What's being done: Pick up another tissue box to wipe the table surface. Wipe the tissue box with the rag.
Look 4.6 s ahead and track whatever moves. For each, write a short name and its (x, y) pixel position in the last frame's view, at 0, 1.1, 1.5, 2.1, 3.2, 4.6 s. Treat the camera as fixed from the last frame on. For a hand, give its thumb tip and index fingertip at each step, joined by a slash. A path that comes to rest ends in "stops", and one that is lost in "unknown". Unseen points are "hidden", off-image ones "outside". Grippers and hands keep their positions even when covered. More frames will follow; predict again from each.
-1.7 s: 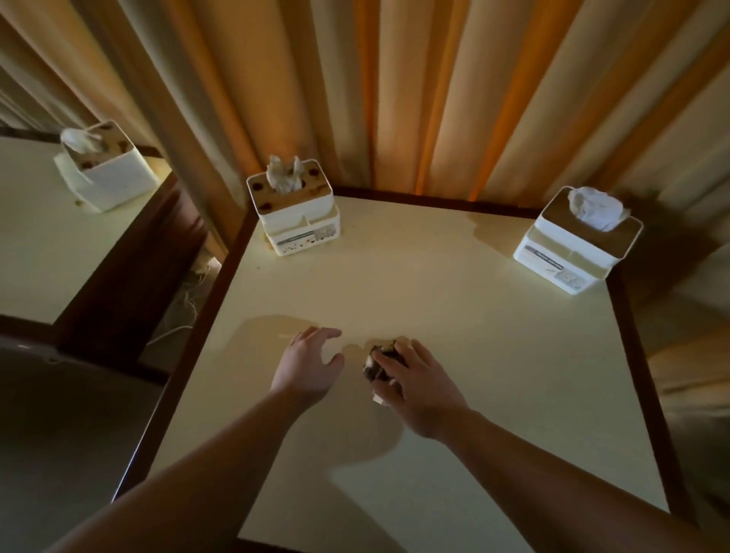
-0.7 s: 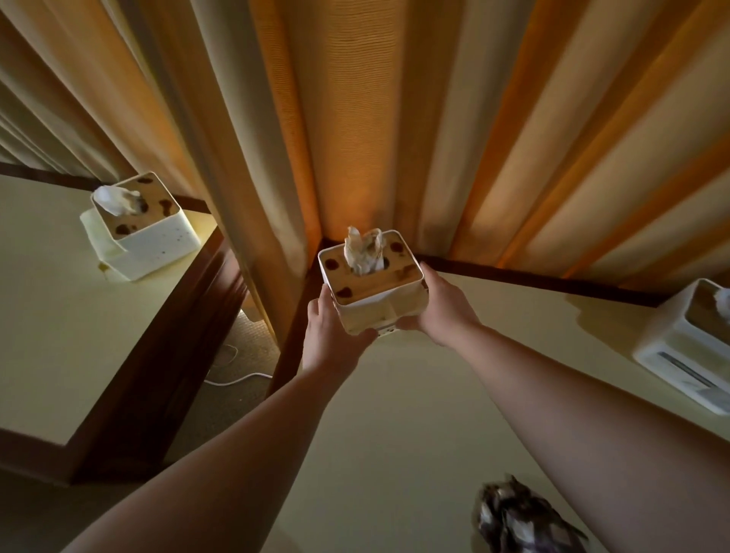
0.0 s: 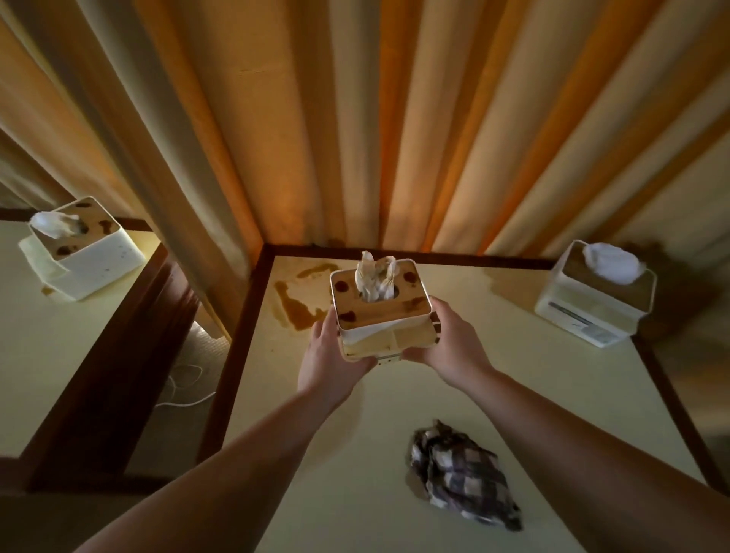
white tissue box with stained wooden lid: (383, 308) (427, 358) stops
dark checkered rag: (464, 474) (432, 451) (427, 447) (479, 401) (444, 328) (443, 326)
left hand: (380, 357)/(346, 304) (396, 460)/(375, 408) (396, 463)/(380, 415) (422, 345)/(412, 319) (406, 308)/(420, 306) (407, 309)/(421, 307)
right hand: (395, 352)/(413, 301) (459, 500)/(444, 467) (458, 505)/(434, 459) (496, 422)/(482, 376) (449, 336)/(444, 327) (454, 324)/(450, 325)

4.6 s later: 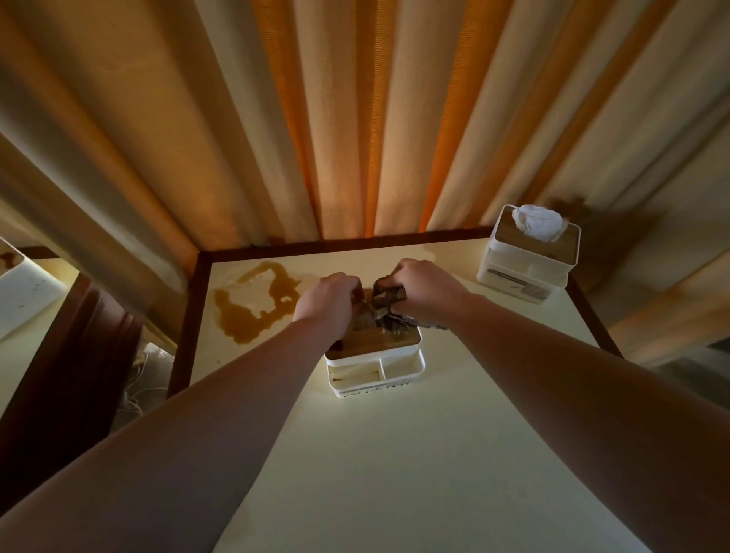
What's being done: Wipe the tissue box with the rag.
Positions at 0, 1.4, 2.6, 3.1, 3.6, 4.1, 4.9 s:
white tissue box with stained wooden lid: (374, 344) (374, 343) (376, 342) (368, 328) (368, 328) (368, 328) (371, 335)
dark checkered rag: (392, 308) (391, 306) (423, 323) (431, 388) (405, 460) (405, 453) (310, 364)
left hand: (345, 297)/(359, 293) (357, 300)/(360, 295) (387, 291)/(395, 291) (391, 362)/(396, 349) (429, 494)/(395, 426) (392, 473)/(407, 428) (319, 386)/(315, 330)
right hand: (389, 305)/(387, 307) (388, 301)/(385, 302) (424, 323)/(418, 301) (423, 396)/(421, 365) (432, 465)/(421, 438) (462, 452)/(451, 423) (363, 372)/(360, 276)

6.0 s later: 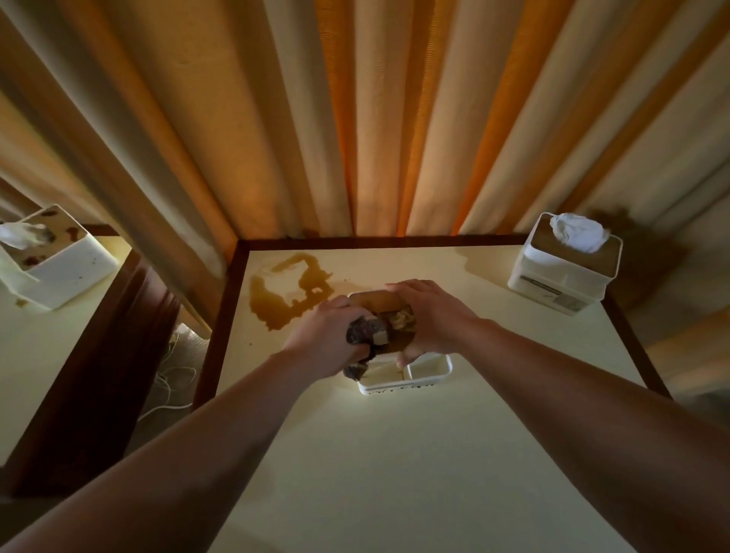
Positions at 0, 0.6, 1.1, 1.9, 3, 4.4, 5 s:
dark checkered rag: (365, 340) (365, 323) (368, 306) (374, 307) (372, 317) (342, 385) (333, 343)
left hand: (368, 345)/(375, 316) (365, 326)/(374, 299) (365, 307)/(375, 286) (368, 304)/(376, 281) (368, 320)/(373, 298) (343, 391)/(340, 364) (336, 342)/(337, 320)
right hand: (395, 365)/(385, 285) (391, 367)/(394, 283) (394, 370)/(392, 296) (396, 372)/(390, 295) (391, 373)/(390, 294) (379, 378)/(373, 288) (379, 377)/(373, 290)

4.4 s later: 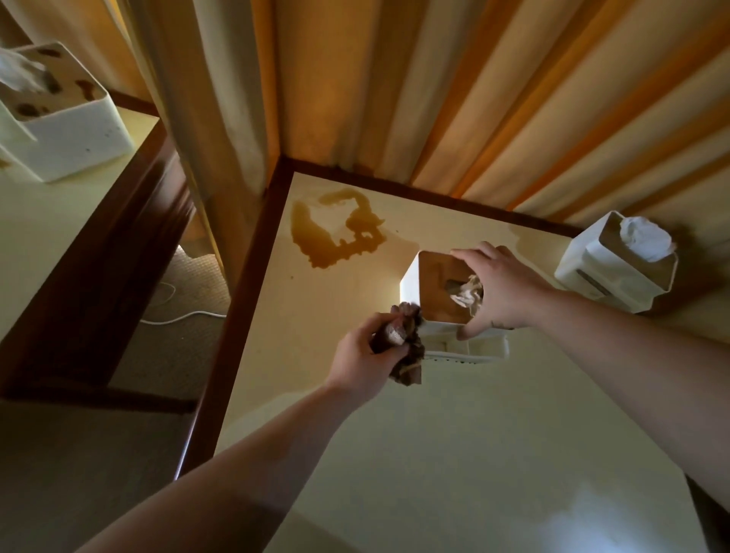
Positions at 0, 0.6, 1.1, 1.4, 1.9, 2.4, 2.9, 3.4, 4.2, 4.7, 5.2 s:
white tissue box with stained wooden lid: (454, 304) (454, 306) (452, 307) (452, 306) (453, 306) (454, 306) (455, 305) (456, 309) (455, 332) stops
dark checkered rag: (401, 342) (398, 297) (402, 284) (401, 282) (402, 308) (402, 289) (408, 261) (401, 319) (377, 324) (411, 317) (409, 313)
left hand: (401, 349)/(403, 321) (402, 297)/(406, 274) (402, 278)/(411, 259) (398, 279)/(405, 261) (400, 305)/(406, 288) (400, 284)/(402, 272) (409, 253)/(410, 241) (398, 314)/(399, 305) (374, 312)/(371, 292) (413, 310)/(416, 292) (406, 305)/(411, 291)
right hand: (451, 344)/(449, 248) (450, 343)/(449, 250) (449, 343)/(449, 250) (448, 342)/(451, 249) (447, 342)/(452, 248) (449, 340)/(452, 248) (450, 338)/(454, 251) (452, 343)/(451, 250) (411, 325)/(467, 243) (443, 380)/(453, 259) (442, 380)/(452, 257)

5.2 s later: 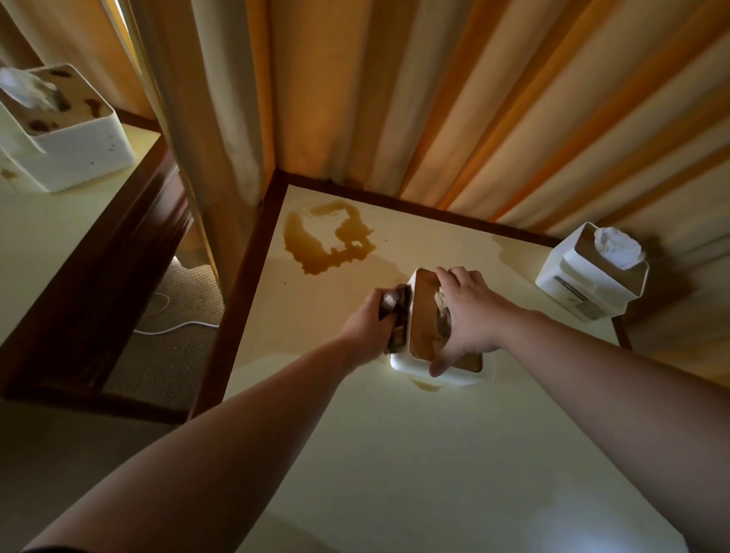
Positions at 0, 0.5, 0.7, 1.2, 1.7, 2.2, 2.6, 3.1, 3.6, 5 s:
white tissue box with stained wooden lid: (438, 328) (442, 329) (444, 329) (444, 329) (444, 330) (445, 331) (445, 331) (446, 331) (454, 350) (440, 344)
dark checkered rag: (396, 316) (401, 284) (397, 299) (404, 313) (393, 342) (404, 291) (395, 323) (395, 353) (388, 321) (398, 299)
left hand: (393, 308)/(398, 296) (401, 278)/(405, 268) (396, 294)/(401, 284) (402, 309)/(406, 294) (391, 337)/(397, 324) (404, 284)/(409, 274) (390, 326)/(398, 308) (384, 357)/(391, 340) (387, 312)/(388, 298) (402, 293)/(406, 285)
right hand: (425, 377)/(435, 263) (425, 378)/(434, 269) (425, 378)/(437, 261) (425, 377)/(436, 263) (425, 377)/(439, 263) (426, 376)/(440, 266) (424, 376)/(441, 266) (424, 377)/(445, 268) (453, 400)/(433, 279) (438, 389)/(427, 277)

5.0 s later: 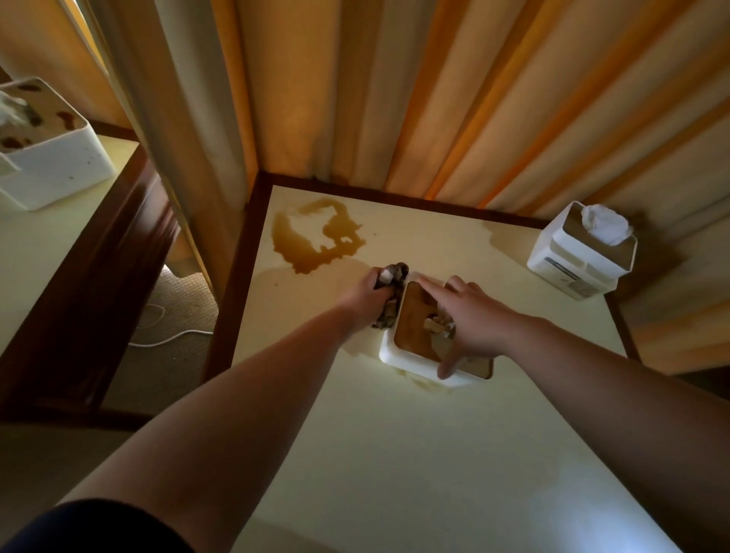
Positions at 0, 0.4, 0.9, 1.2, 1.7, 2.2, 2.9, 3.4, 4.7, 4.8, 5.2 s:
white tissue box with stained wooden lid: (435, 333) (438, 331) (431, 334) (431, 329) (430, 335) (433, 333) (438, 331) (448, 349) (527, 408) stops
dark checkered rag: (390, 292) (385, 320) (390, 288) (382, 326) (391, 289) (392, 306) (383, 325) (368, 337) (457, 356) (470, 353) (464, 371)
left hand: (394, 285)/(397, 277) (382, 318)/(392, 301) (391, 282)/(395, 276) (379, 323)/(386, 312) (388, 281)/(393, 277) (387, 303)/(396, 288) (378, 319)/(387, 311) (362, 325)/(370, 317) (465, 346)/(459, 334) (471, 342)/(467, 328) (462, 363)/(466, 358)
right hand: (435, 378)/(417, 268) (436, 380)/(417, 270) (435, 375)/(415, 269) (437, 378)/(416, 271) (434, 380)/(412, 270) (435, 379)/(415, 271) (435, 380)/(416, 270) (440, 379)/(423, 270) (521, 469)/(505, 333) stops

